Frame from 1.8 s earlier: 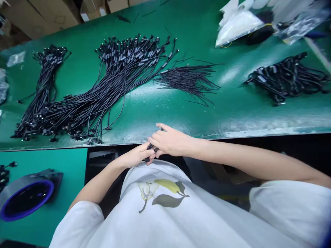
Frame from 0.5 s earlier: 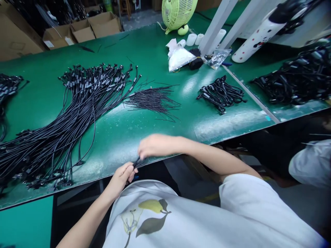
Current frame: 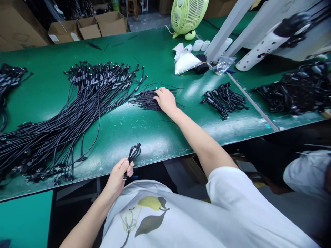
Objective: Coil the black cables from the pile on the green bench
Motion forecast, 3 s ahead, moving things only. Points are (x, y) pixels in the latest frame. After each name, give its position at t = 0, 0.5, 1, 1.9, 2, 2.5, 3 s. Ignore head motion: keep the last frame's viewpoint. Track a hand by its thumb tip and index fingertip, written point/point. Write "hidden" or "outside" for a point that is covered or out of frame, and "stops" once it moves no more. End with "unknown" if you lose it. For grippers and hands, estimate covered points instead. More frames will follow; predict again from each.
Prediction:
black cable: (132, 158) (132, 153) (134, 152) (129, 171) (130, 172) (130, 173) (121, 154)
black twist tie: hidden (167, 96) (126, 152) hidden hidden hidden hidden
left hand: (129, 161)/(131, 167) (131, 156)/(134, 161) (131, 157)/(136, 156) (134, 168)/(132, 173) (133, 168)/(132, 173) (131, 169)/(131, 173) (120, 166)/(133, 167)
right hand: (156, 98)/(156, 96) (173, 99)/(170, 98) (136, 161)/(136, 162) (135, 171)/(139, 171) (135, 172)/(139, 172) (134, 166)/(139, 167) (124, 156)/(130, 161)

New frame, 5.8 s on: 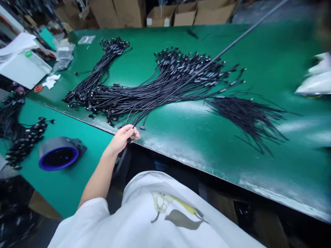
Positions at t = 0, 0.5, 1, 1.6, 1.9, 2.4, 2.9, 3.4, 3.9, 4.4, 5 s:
black cable: (199, 72) (216, 83) (205, 105) (193, 150) (175, 127) (171, 124) (196, 153) (195, 148) (205, 165) (195, 169) (195, 175)
left hand: (133, 130)/(133, 134) (152, 129)/(151, 135) (161, 134)/(150, 136) (178, 151)/(182, 161) (154, 127)/(166, 128) (144, 133)/(155, 128) (196, 161)/(190, 168) (191, 153)/(193, 157) (210, 175)/(206, 178) (203, 168)/(196, 174) (204, 176)/(201, 184)

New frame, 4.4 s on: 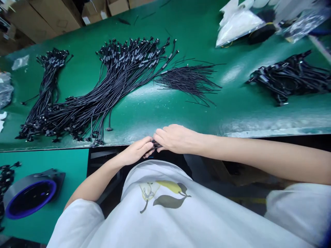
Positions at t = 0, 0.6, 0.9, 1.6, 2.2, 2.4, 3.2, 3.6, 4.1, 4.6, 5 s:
black cable: (155, 145) (156, 150) (153, 155) (157, 151) (149, 129) (146, 125) (154, 132) (155, 137) (159, 134) (144, 132) (147, 129)
left hand: (155, 142)/(156, 148) (157, 148)/(162, 155) (157, 146)/(156, 153) (160, 151)/(158, 158) (152, 134)/(152, 141) (149, 130)/(149, 138) (153, 132)/(160, 140) (150, 135)/(161, 147) (154, 143)/(155, 149) (147, 136)/(148, 143) (150, 134)/(151, 141)
right hand: (155, 148)/(160, 140) (158, 150)/(159, 146) (159, 147)/(163, 147) (160, 148)/(164, 149) (201, 81)/(199, 82) (202, 82)/(201, 82) (155, 126)/(153, 124) (157, 123)/(151, 124) (167, 126)/(156, 128) (194, 79)/(191, 80) (211, 68)/(205, 69)

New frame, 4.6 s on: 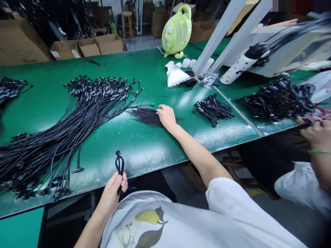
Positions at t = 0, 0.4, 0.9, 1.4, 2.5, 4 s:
black cable: (119, 169) (122, 166) (121, 170) (120, 171) (130, 174) (133, 156)
black twist tie: hidden hidden hidden (166, 125) hidden (135, 161)
left hand: (123, 174)/(126, 180) (125, 172)/(128, 178) (124, 175)/(125, 184) (123, 178)/(126, 185) (133, 176)/(129, 182) (131, 166)/(130, 149)
right hand: (157, 112)/(156, 112) (167, 105)/(163, 105) (211, 138)/(209, 132) (170, 125)/(168, 126) (132, 180)/(135, 181) (135, 157)/(138, 165)

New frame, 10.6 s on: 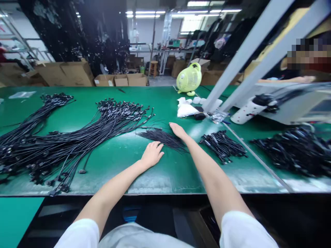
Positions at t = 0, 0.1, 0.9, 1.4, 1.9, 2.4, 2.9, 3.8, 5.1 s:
black cable: hidden hidden (104, 138) (108, 109) (125, 164) (105, 161) (128, 183) (136, 194) (143, 196)
left hand: (163, 152)/(164, 145) (156, 155)/(159, 149) (85, 151)/(90, 149) (74, 154)/(77, 159) (125, 169)/(126, 168) (74, 167)/(87, 160) (121, 184)/(125, 195) (140, 206)/(137, 217) (146, 215)/(147, 220)
right hand: (169, 124)/(171, 122) (165, 121)/(165, 122) (116, 134)/(114, 131) (141, 94)/(141, 92) (145, 181)/(149, 183) (161, 168)/(157, 168) (133, 183)/(133, 175) (140, 177)/(133, 180) (145, 170)/(137, 180)

